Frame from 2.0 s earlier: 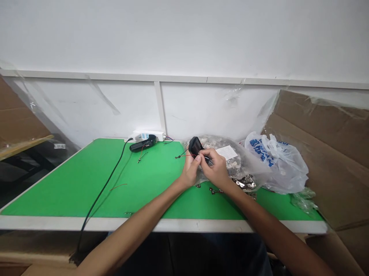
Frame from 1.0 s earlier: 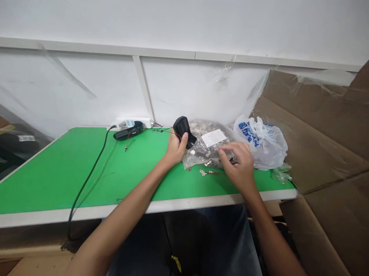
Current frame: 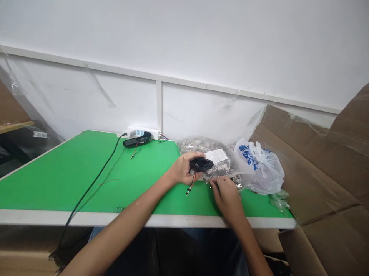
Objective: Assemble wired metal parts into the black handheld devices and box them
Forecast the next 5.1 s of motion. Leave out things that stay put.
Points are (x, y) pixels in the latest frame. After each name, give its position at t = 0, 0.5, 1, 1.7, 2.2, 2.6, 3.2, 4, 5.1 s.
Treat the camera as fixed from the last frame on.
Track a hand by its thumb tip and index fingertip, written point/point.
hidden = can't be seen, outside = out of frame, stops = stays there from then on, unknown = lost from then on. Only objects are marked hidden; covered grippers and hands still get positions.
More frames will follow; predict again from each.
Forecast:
black handheld device shell: (201, 164) (191, 149) (183, 144) (185, 146) (187, 146) (186, 146) (187, 146) (188, 146) (190, 152)
small wired metal contact: (207, 181) (206, 169) (191, 143) (194, 145) (192, 146) (192, 146) (192, 146) (192, 147) hidden
left hand: (201, 173)/(202, 155) (193, 152)/(186, 139) (186, 140)/(184, 138) (188, 145)/(185, 138) (188, 148)/(186, 138) (188, 148)/(185, 138) (189, 147)/(186, 138) (191, 146)/(187, 139) (187, 148)/(190, 143)
right hand: (212, 182)/(209, 183) (211, 173)/(207, 170) (196, 146)/(194, 142) (199, 148)/(194, 144) (198, 149)/(193, 146) (198, 149)/(194, 146) (197, 150)/(194, 146) (195, 148)/(193, 147) (195, 152)/(192, 153)

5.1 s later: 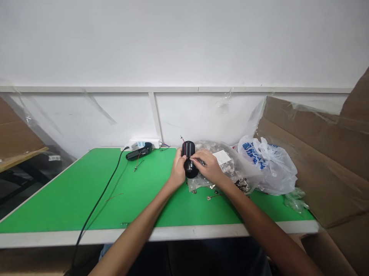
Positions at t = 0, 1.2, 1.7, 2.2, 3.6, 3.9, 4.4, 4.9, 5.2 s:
black handheld device shell: (190, 159) (189, 160) (189, 159) hidden (199, 176) (198, 176) (197, 171) (210, 162) (210, 159)
left hand: (185, 155)/(188, 150) (184, 158)/(188, 154) (184, 156)/(187, 157) unknown
right hand: (193, 159)/(191, 160) (192, 161)/(190, 163) (192, 160)/(192, 157) (193, 159)/(192, 160) (202, 152)/(191, 150) (206, 152)/(185, 157) unknown

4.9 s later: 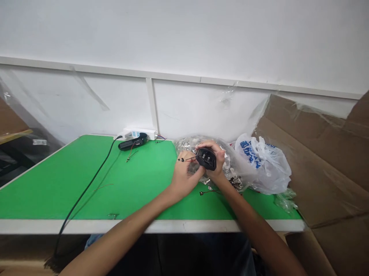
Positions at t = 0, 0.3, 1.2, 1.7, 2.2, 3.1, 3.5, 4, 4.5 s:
black handheld device shell: (206, 158) (206, 155) (205, 155) (204, 160) (200, 160) (202, 166) (203, 161) (200, 157) (193, 154)
left hand: (203, 164)/(197, 165) (208, 161)/(207, 164) (213, 163)/(210, 165) (200, 163)/(200, 149) (197, 164)/(201, 151) (197, 166)/(201, 154) (198, 163)/(200, 151) (199, 162)/(197, 152) (186, 156)/(191, 143)
right hand: (222, 151)/(196, 149) (219, 147)/(199, 148) (211, 148)/(199, 150) (207, 151)/(196, 155) (205, 151)/(195, 156) (214, 151)/(194, 159) (212, 144)/(194, 156) (201, 145)/(193, 149) (203, 146)/(190, 142)

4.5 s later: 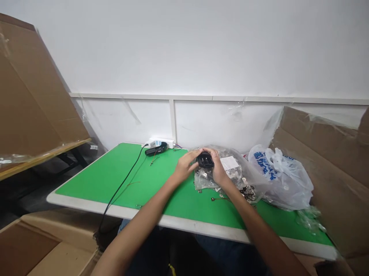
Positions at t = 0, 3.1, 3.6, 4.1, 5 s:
black handheld device shell: hidden outside outside (145, 200) (178, 171)
left hand: (199, 162)/(203, 150) outside outside (147, 209)/(144, 191) (192, 163)/(187, 163)

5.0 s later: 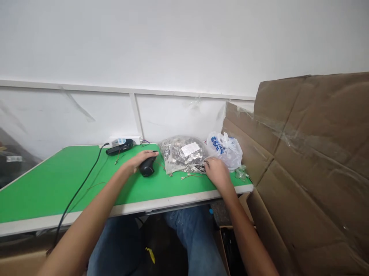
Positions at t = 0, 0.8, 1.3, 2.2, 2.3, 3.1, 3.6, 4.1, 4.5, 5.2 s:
black handheld device shell: (148, 165) (143, 156) (147, 159) (151, 161) (151, 161) (151, 161) (151, 161) (151, 161) (150, 162) (158, 135)
small wired metal contact: hidden hidden hidden hidden hidden hidden (197, 184) (197, 184) (197, 184) (165, 135)
left hand: (161, 154)/(156, 156) (150, 145)/(149, 146) (149, 147)/(149, 149) (154, 149)/(156, 153) (154, 149)/(156, 153) (153, 149)/(156, 153) (150, 147)/(150, 152) (152, 153)/(150, 155) (152, 153)/(149, 155) (156, 136)/(155, 136)
right hand: (207, 165)/(205, 165) (199, 166)/(200, 161) (198, 165)/(198, 161) (190, 157)/(191, 155) (191, 157)/(192, 155) (194, 166)/(196, 162) (200, 165)/(197, 162) (203, 172)/(205, 171) (203, 183)/(203, 185) (164, 134)/(167, 134)

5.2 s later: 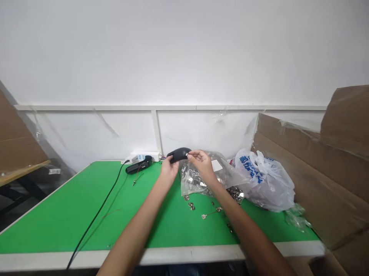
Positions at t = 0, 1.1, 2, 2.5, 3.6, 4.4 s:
small wired metal contact: (187, 154) (187, 161) (188, 162) hidden hidden hidden
left hand: (175, 152)/(175, 152) (184, 159)/(181, 156) (189, 163)/(186, 156) (190, 165)/(187, 155) (185, 161)/(187, 160) (185, 160)/(184, 162)
right hand: (186, 154)/(188, 152) (188, 161)/(193, 158) (187, 163)/(191, 162) (187, 163)/(196, 161) (188, 168)/(186, 165) (188, 168)/(185, 167)

